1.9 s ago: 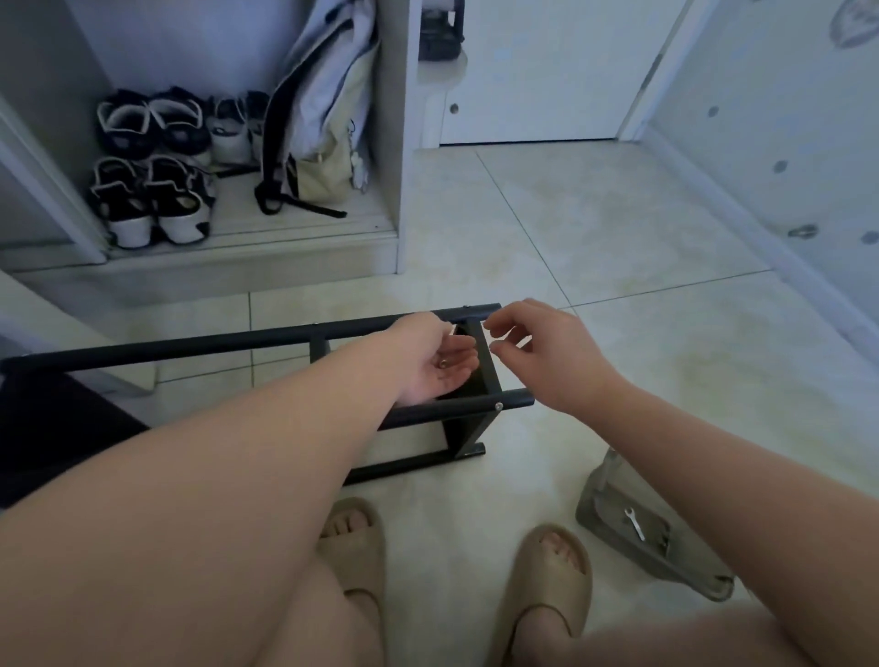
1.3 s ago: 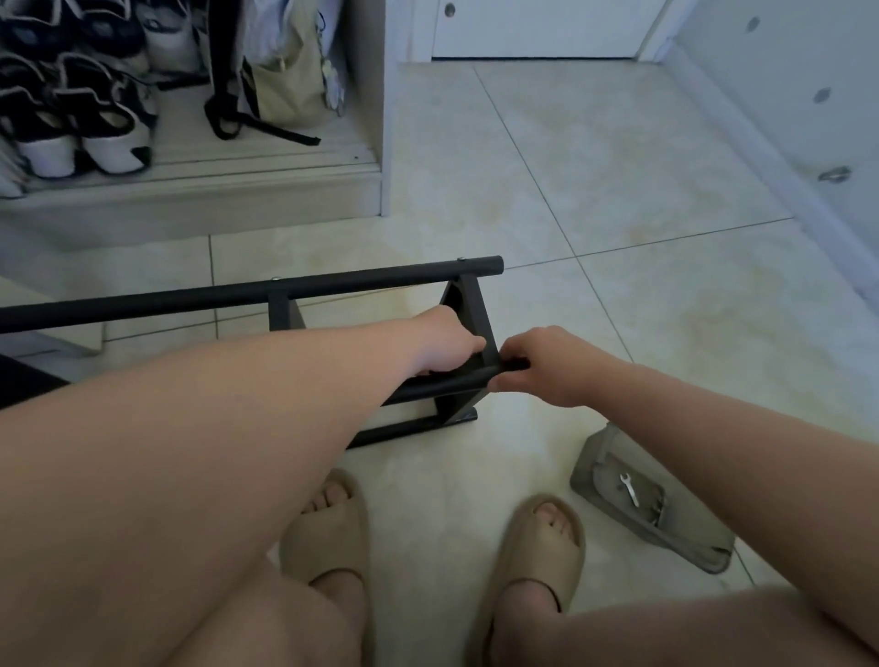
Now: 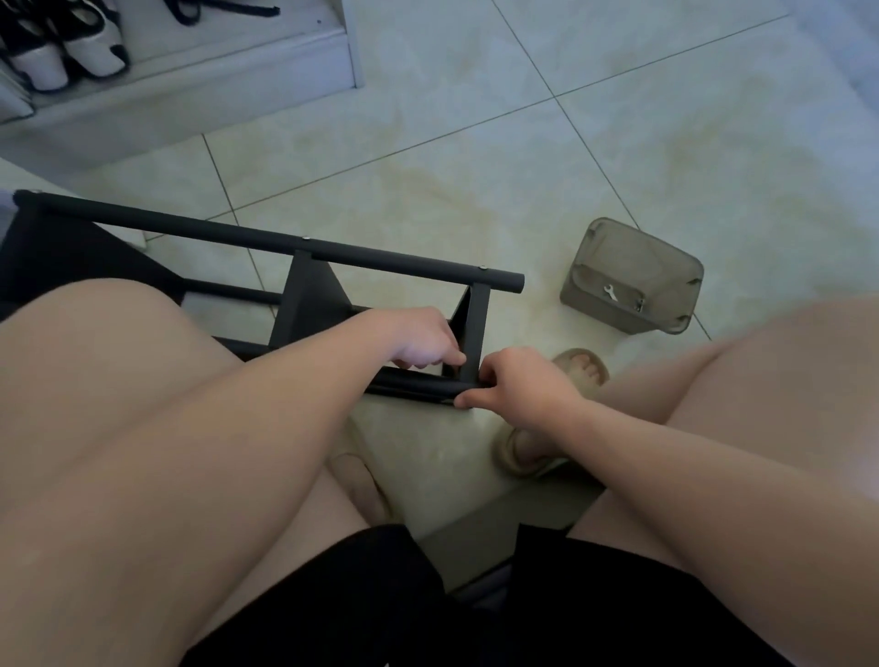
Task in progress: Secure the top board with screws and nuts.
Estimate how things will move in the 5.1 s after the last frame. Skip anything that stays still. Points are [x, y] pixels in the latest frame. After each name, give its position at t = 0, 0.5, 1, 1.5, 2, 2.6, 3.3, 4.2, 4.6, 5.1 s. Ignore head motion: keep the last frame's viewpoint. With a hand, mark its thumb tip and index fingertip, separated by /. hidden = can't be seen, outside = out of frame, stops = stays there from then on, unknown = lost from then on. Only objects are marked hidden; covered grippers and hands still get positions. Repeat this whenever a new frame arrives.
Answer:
black shelf rack: [308, 296] [319, 321] [324, 322] [330, 308] [330, 310] [331, 311] [332, 297] stops
left hand: [462, 358]/[444, 367] [468, 392]/[458, 400] [468, 403]/[457, 410] [434, 372]/[459, 372] [460, 358]/[456, 376] [454, 370]/[460, 383] [456, 407]/[459, 409] [462, 417]/[465, 420] stops
right hand: [454, 400]/[490, 397] [456, 437]/[504, 399] [452, 452]/[500, 315] stops

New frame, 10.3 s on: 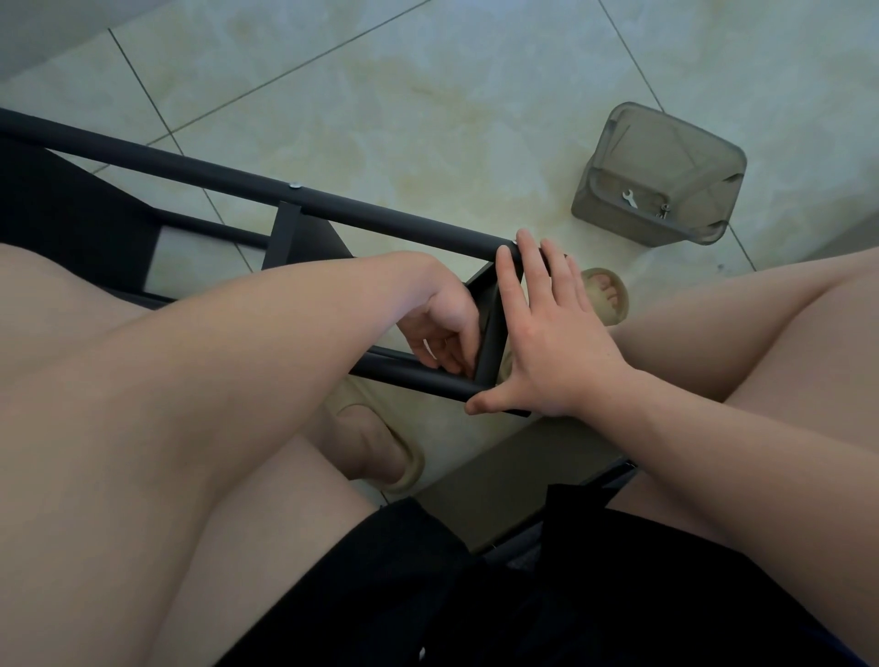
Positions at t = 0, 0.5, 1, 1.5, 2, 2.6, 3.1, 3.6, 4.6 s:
black shelf rack: [301, 238] [300, 239] [300, 236] [300, 234] [299, 235] [299, 235] [300, 238] [297, 209] [290, 176]
left hand: [468, 366]/[475, 372] [475, 367]/[480, 372] [474, 364]/[479, 373] [476, 364]/[477, 373] [465, 362]/[471, 370] [473, 366]/[478, 373] [467, 364]/[475, 372] [495, 308]/[501, 310] [500, 301]/[510, 301]
right hand: [460, 408]/[505, 245] [459, 408]/[504, 246] [459, 407]/[504, 244] [459, 407]/[504, 244] [460, 407]/[505, 244] [459, 407]/[504, 244] [459, 409]/[503, 245] [497, 342]/[507, 178] [506, 320]/[510, 168]

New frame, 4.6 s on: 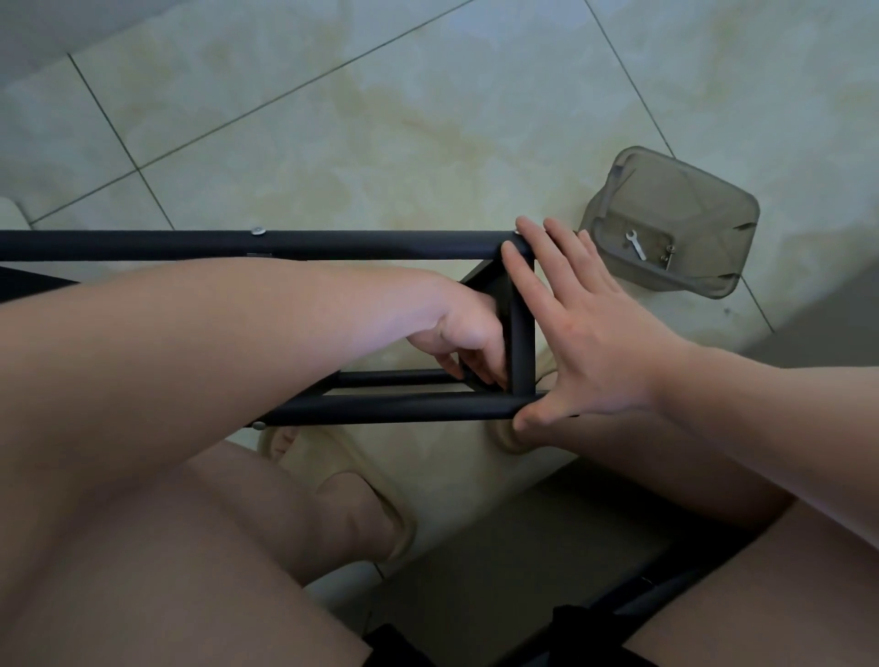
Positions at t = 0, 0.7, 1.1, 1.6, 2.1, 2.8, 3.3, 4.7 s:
black shelf rack: [261, 254] [262, 254] [261, 257] [265, 260] [264, 257] [276, 276] [273, 269] [270, 267]

